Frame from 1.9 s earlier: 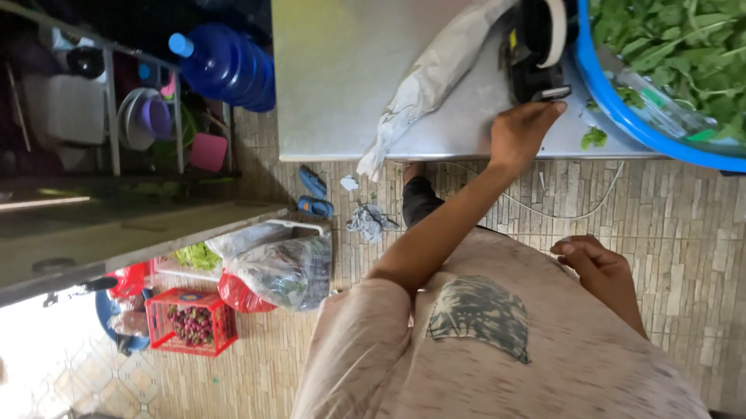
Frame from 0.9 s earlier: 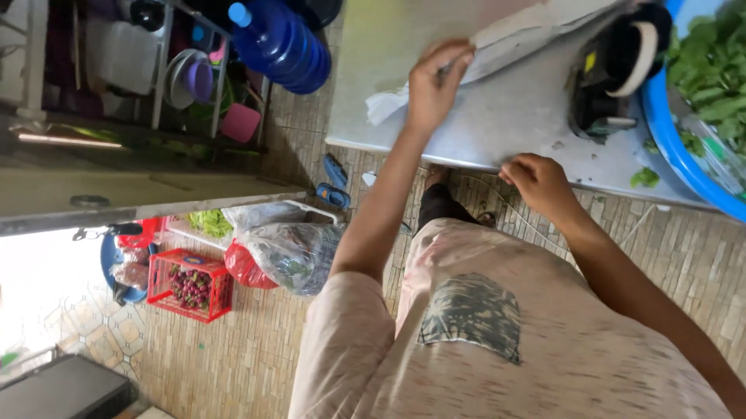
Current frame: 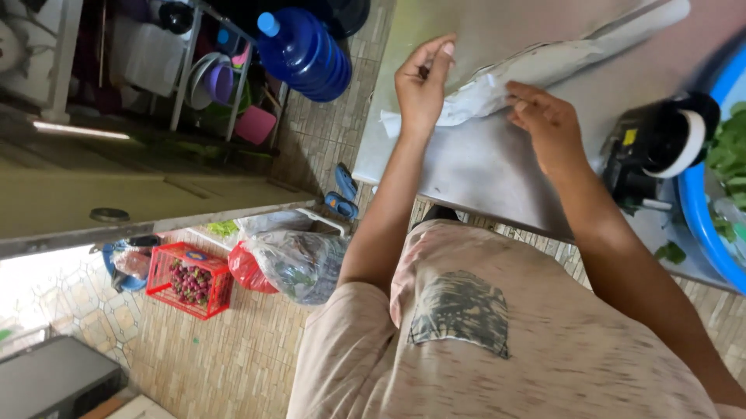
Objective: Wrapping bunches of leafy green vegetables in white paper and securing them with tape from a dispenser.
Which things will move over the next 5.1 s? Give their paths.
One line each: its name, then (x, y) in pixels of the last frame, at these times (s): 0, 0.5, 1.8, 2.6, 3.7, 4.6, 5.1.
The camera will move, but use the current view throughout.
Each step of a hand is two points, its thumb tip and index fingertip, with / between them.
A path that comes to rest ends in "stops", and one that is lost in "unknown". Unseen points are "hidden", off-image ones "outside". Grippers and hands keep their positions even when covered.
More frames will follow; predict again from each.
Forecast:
white paper-wrapped vegetable bundle: (536, 68) (536, 68) (536, 68) (536, 68) (527, 69) (577, 38) (633, 102)
strip of clear tape: (487, 79) (479, 86) (487, 108) (486, 113) (495, 142) hidden hidden
left hand: (447, 47)/(451, 38) (450, 39)/(457, 31) (463, 46)/(465, 42) (463, 56)/(465, 54) (490, 117)/(474, 62) (491, 110)/(503, 90) (528, 147)/(574, 82)
right hand: (517, 104)/(508, 89) (515, 135)/(518, 148) (518, 156)/(513, 171) (517, 160)/(512, 174) (521, 164)/(514, 174) (541, 148)/(532, 148) (577, 104)/(566, 106)

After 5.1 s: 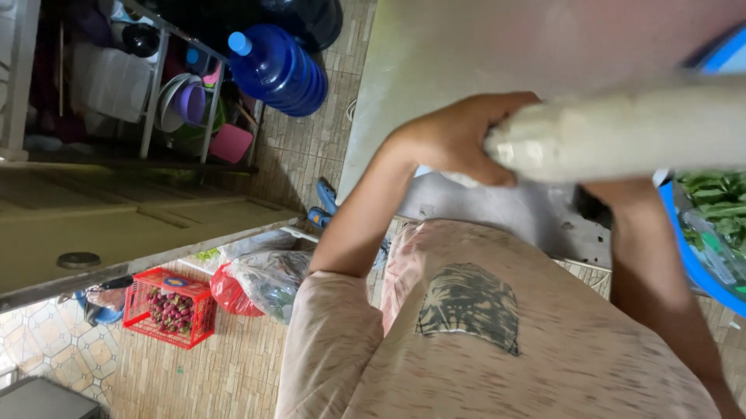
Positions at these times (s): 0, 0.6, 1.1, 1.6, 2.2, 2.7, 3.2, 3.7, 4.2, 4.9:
white paper-wrapped vegetable bundle: (606, 137) (662, 292) (647, 269) (667, 180) (649, 178) (633, 179) (637, 171) (631, 177) (633, 169) (648, 161)
left hand: (510, 184)/(550, 121) (574, 222)/(636, 233) (546, 243)/(633, 191) (577, 214)/(624, 114) (556, 157)/(574, 126) (547, 160)/(550, 154) (552, 191)/(553, 189) (541, 171)/(548, 150) (551, 173)/(550, 176) (580, 192)/(587, 185)
right hand: (553, 134)/(543, 135) (666, 183)/(632, 138) (646, 110)/(644, 99) (705, 208)/(729, 102) (695, 190)/(670, 119) (684, 176)/(667, 113) (661, 167)/(665, 115) (663, 167)/(682, 125) (666, 161)/(684, 121) (676, 147)/(693, 119)

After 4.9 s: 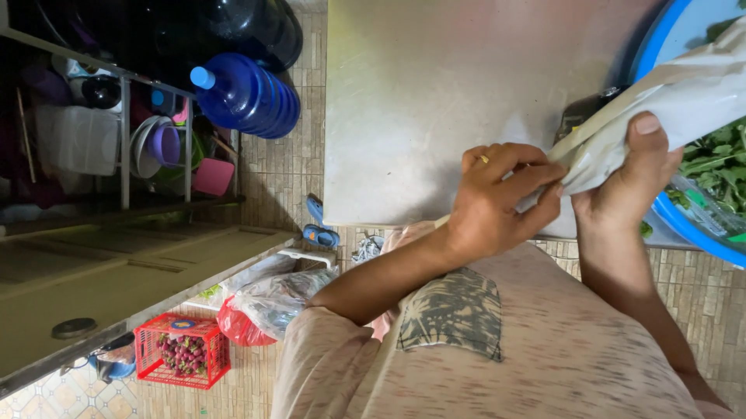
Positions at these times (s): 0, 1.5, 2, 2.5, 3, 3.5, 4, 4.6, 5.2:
white paper-wrapped vegetable bundle: (618, 137) (598, 155) (640, 186) (684, 207) outside outside outside outside outside
left hand: (556, 181)/(562, 174) (537, 171)/(576, 192) (614, 264)/(571, 187) (636, 306)/(613, 214) (650, 325)/(647, 255) (617, 303)/(624, 272) (590, 288)/(598, 267) (577, 254)/(594, 237) (655, 204)/(665, 109)
right hand: (641, 123)/(653, 90) (638, 167)/(619, 120) (665, 205)/(652, 148) (722, 203)/(710, 163) outside outside outside outside outside

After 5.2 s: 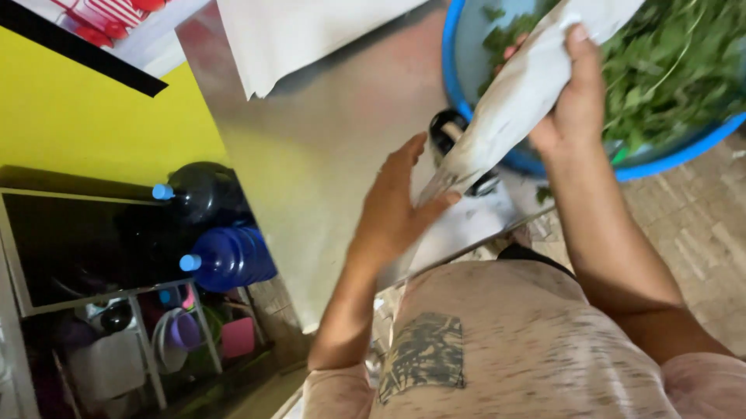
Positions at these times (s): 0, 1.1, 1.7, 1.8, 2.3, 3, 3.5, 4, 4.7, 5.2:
white paper-wrapped vegetable bundle: (522, 95) outside outside outside outside outside (413, 88) (374, 110) (272, 270) (279, 240)
white paper-wrapped vegetable bundle: hidden hidden hidden hidden hidden outside outside outside (516, 9) (341, 202)
left hand: (457, 197)/(426, 137) (682, 87)/(639, 38) (668, 22)/(689, 34) (663, 40)/(688, 57) (684, 47)/(656, 40) (630, 75)/(605, 55) (516, 125)/(469, 107) (478, 139)/(431, 125) (369, 281)/(351, 266) (327, 257)/(310, 260)
right hand: (580, 34)/(535, 33) outside outside outside outside outside outside outside (579, 48)/outside (383, 221)/(380, 188)

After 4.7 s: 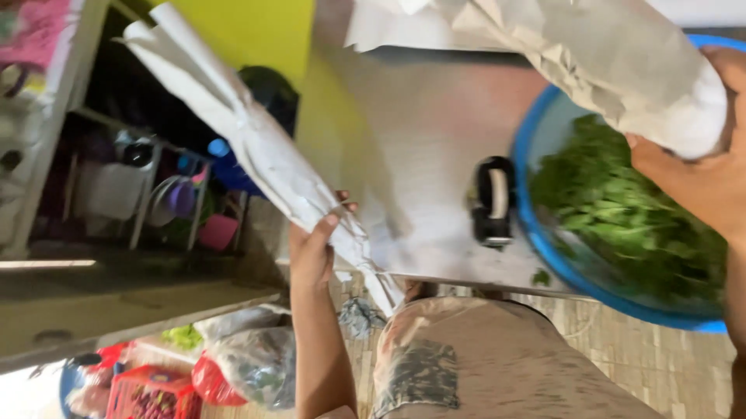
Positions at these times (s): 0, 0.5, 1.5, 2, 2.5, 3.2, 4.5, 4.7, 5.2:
white paper-wrapped vegetable bundle: (266, 157) (291, 141) (321, 128) (335, 182) (312, 172) (329, 132) (340, 153) stops
white paper-wrapped vegetable bundle: (606, 58) (359, 140) (365, 153) (365, 153) (365, 153) (379, 116) (388, 117) (388, 117) (406, 128)
left hand: (336, 216)/(332, 196) (321, 180)/(308, 174) (317, 167)/(315, 134) (295, 231)/(281, 186) (285, 186)/(278, 144) (339, 85)/(333, 85) (278, 131)/(312, 136) (297, 140)/(308, 135) (319, 186)/(320, 160)
right hand: (638, 131)/(681, 55) (383, 179)/(400, 150) (347, 223)/(342, 199) (357, 245)/(347, 217) (324, 261)/(322, 245) (392, 160)/(415, 116) (441, 118)/(418, 85) (438, 120)/(411, 85) (414, 137)/(415, 144)

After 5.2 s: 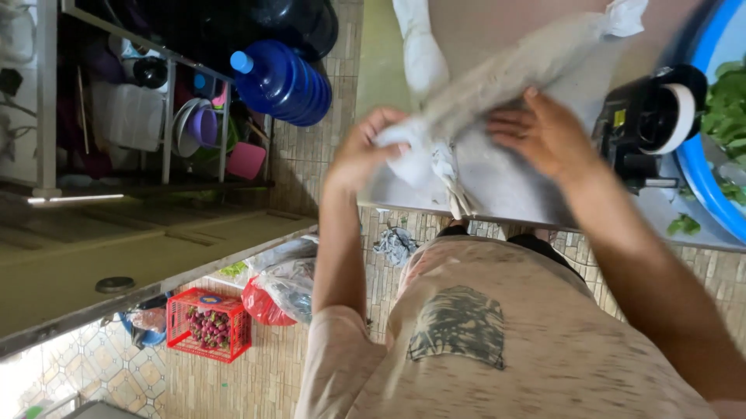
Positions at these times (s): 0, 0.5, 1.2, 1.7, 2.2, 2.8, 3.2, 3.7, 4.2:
white paper-wrapped vegetable bundle: (424, 64) (426, 69) (405, 64) (394, 84) (407, 128) stops
white paper-wrapped vegetable bundle: (519, 72) (527, 76) (518, 90) (519, 116) stops
strip of clear tape: hidden hidden hidden hidden hidden (645, 271) (644, 277) (633, 269) (584, 180)
left hand: (410, 150)/(410, 116) (450, 101)/(401, 73) (417, 73)/(380, 42) (449, 87)/(420, 57) (637, 190)/(631, 164) (643, 193)/(619, 195) (646, 197)/(659, 192) (671, 207)/(663, 204) (548, 162)/(551, 156)
right hand: (532, 84)/(519, 91) (533, 86)/(522, 74) (527, 111)/(553, 95) (697, 175)/(689, 167) (660, 161)/(657, 160) (688, 291)/(670, 285) (683, 289)/(665, 283) (657, 274)/(644, 274) (633, 210)/(619, 213)

